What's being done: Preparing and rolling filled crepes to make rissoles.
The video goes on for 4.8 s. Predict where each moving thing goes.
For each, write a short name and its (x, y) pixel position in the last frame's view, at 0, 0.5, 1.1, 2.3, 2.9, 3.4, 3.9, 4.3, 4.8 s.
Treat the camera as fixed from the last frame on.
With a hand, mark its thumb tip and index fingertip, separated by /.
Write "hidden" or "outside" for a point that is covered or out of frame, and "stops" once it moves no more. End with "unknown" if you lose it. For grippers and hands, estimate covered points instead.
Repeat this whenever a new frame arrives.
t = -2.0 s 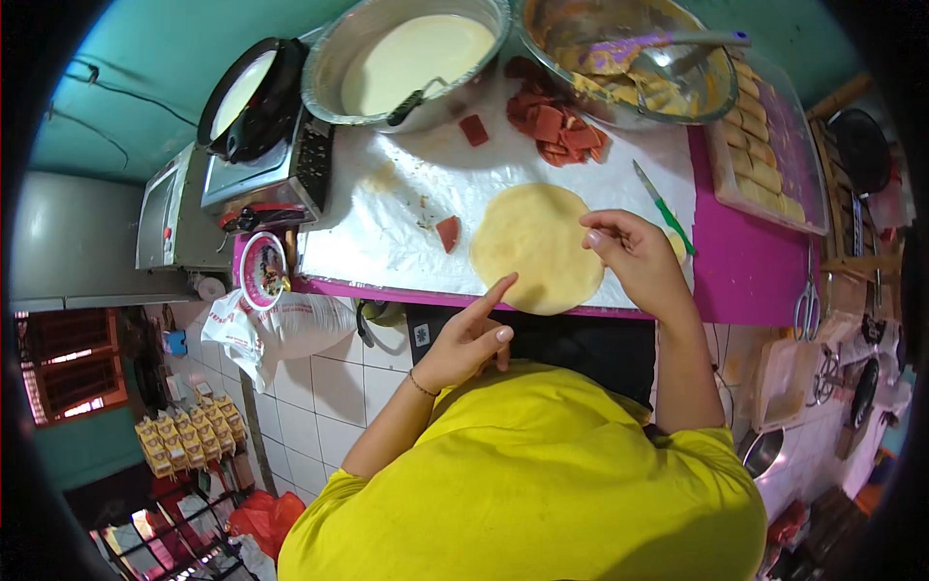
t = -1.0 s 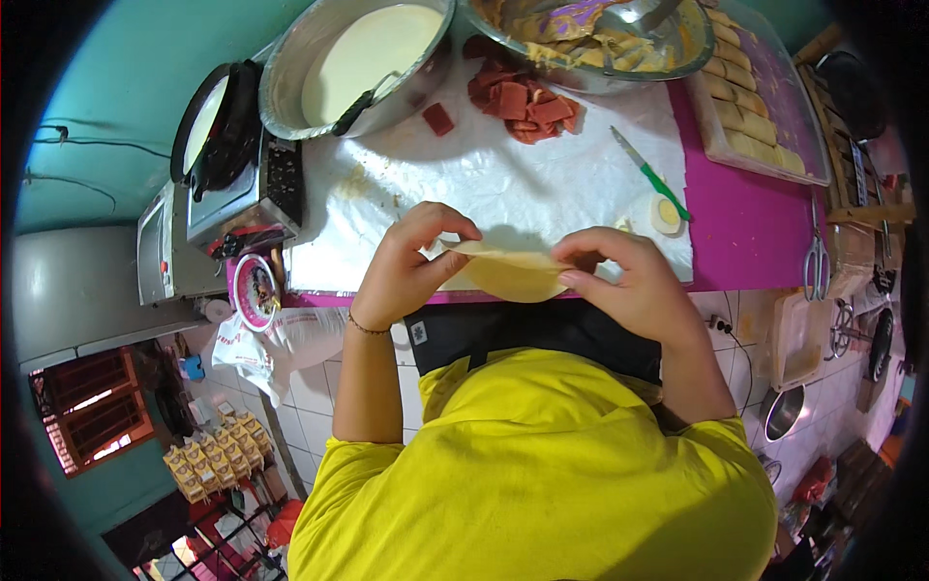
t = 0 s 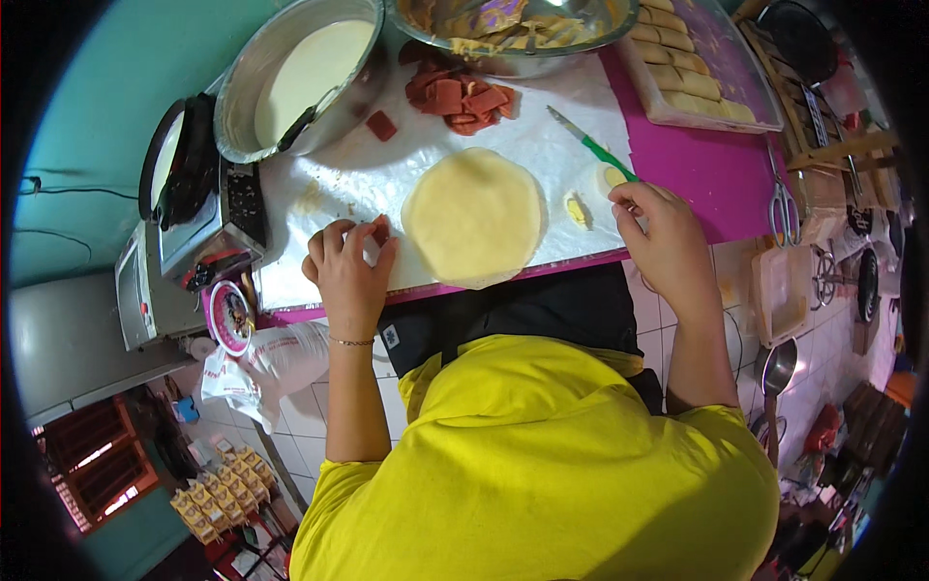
boiled egg wedge: (578, 212) (577, 207) (579, 199) (488, 244) stops
triangular red sausage slice: (380, 229) (383, 225) (382, 224) (348, 240) (367, 251) (370, 262) (339, 264) (361, 273) (363, 264)
left hand: (389, 244)/(371, 231) (384, 242)/(376, 227) (381, 234)/(380, 223) (348, 241)/(340, 240) (373, 250)/(366, 251) (370, 262)/(364, 255) (341, 271)/(328, 267) (365, 279)/(347, 264) (370, 268)/(354, 256)
right hand: (619, 211)/(619, 198) (592, 229)/(597, 218) (587, 211)/(592, 191) (469, 250)/(477, 242) (410, 281)/(393, 261) (405, 274)/(395, 256) (435, 232)/(431, 216) (543, 62)/(540, 38) (552, 51)/(549, 40)

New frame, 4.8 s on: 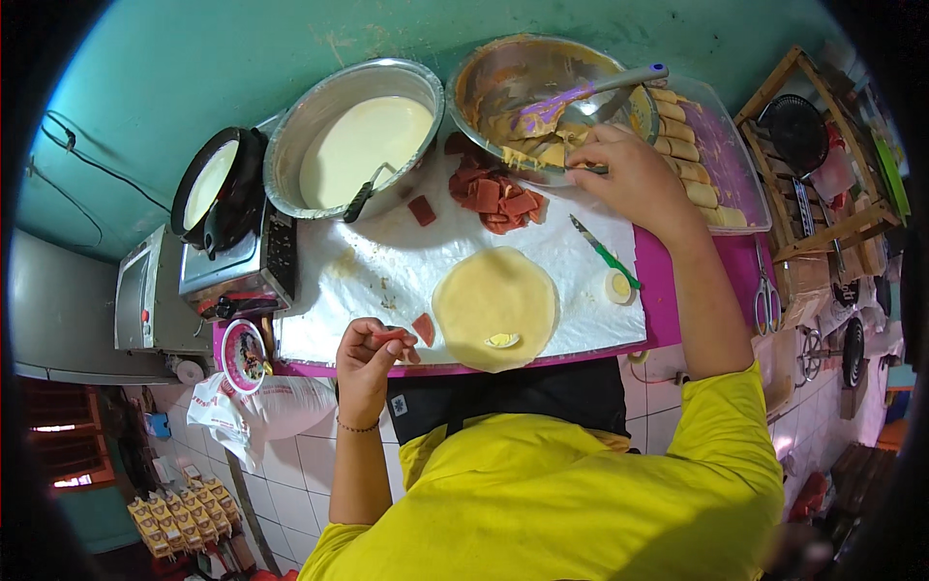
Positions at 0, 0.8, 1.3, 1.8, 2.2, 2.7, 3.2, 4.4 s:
triangular red sausage slice: (393, 338) (489, 122) (495, 144) (500, 162) (536, 178) (461, 166) (475, 172) (471, 298)
long metal spoon: (578, 157) (598, 109) (607, 145) (612, 153) (609, 156) (598, 156) (599, 156) (600, 142)
left hand: (396, 343)/(383, 329) (481, 122)/(489, 117) (473, 137)/(476, 143) (494, 153)/(496, 160) (522, 173)/(532, 167) (458, 177)/(458, 164) (472, 182)/(471, 169) (454, 309)/(462, 295)
right hand: (579, 169)/(577, 158) (599, 94)/(601, 91) (618, 154)/(617, 148) (628, 165)/(627, 159) (628, 166)/(627, 160) (628, 162)/(628, 158) (629, 162)/(629, 159) (625, 121)/(620, 116)

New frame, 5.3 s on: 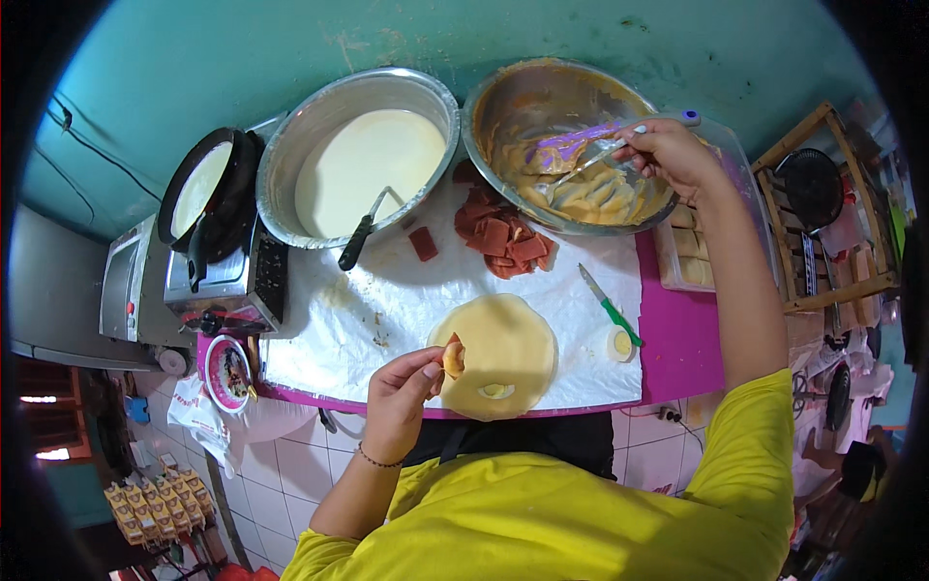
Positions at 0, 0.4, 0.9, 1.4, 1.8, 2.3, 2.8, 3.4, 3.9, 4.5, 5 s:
triangular red sausage slice: (453, 356) (429, 366) (464, 357) (496, 380) (497, 383) (495, 381) (495, 381) (495, 381) (495, 381) (495, 381) hidden
triangular red sausage slice: (425, 371) (425, 371) (425, 371) (425, 371) (425, 371) (425, 371) (425, 371) (425, 371) (394, 371) stops
long metal spoon: (585, 164) (606, 184) (553, 344) (551, 345) (612, 249) (606, 207) hidden hidden hidden hidden hidden
left hand: (433, 367)/(445, 348) (409, 373)/(421, 357) (445, 363)/(454, 346) (472, 386)/(495, 371) (483, 406)/(485, 371) (447, 368)/(433, 332) (440, 387)/(428, 374) (410, 386)/(399, 361) (414, 382)/(405, 375) (490, 385)/(489, 370) (486, 387)/(482, 360)
right hand: (625, 132)/(617, 140) (679, 154)/(661, 157) (609, 313)/(595, 319) (604, 320)/(590, 323) (705, 268)/(684, 256) (619, 218)/(623, 199) (556, 387)/(554, 366) (555, 383)/(567, 360) (554, 380)/(565, 361) (520, 370)/(525, 363) (508, 359)/(510, 348)

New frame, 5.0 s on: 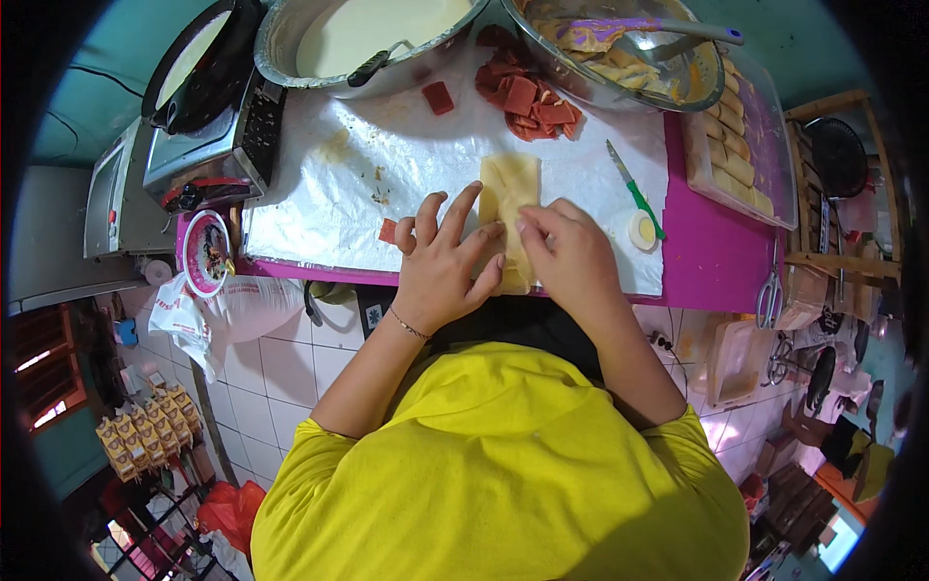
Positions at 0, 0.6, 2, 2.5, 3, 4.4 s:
round yellow crepe: (509, 218) (507, 223) (509, 214) (510, 194) (509, 178) (773, 188)
left hand: (496, 260)/(494, 229) (479, 276)/(480, 253) (494, 258)/(499, 224) (487, 221)/(488, 183) (491, 199)/(494, 168) outside
right hand: (524, 229)/(525, 220) (544, 263)/(534, 249) (519, 254)/(511, 210) (523, 224)/(524, 186) (529, 203)/(525, 163) (772, 200)/(776, 177)

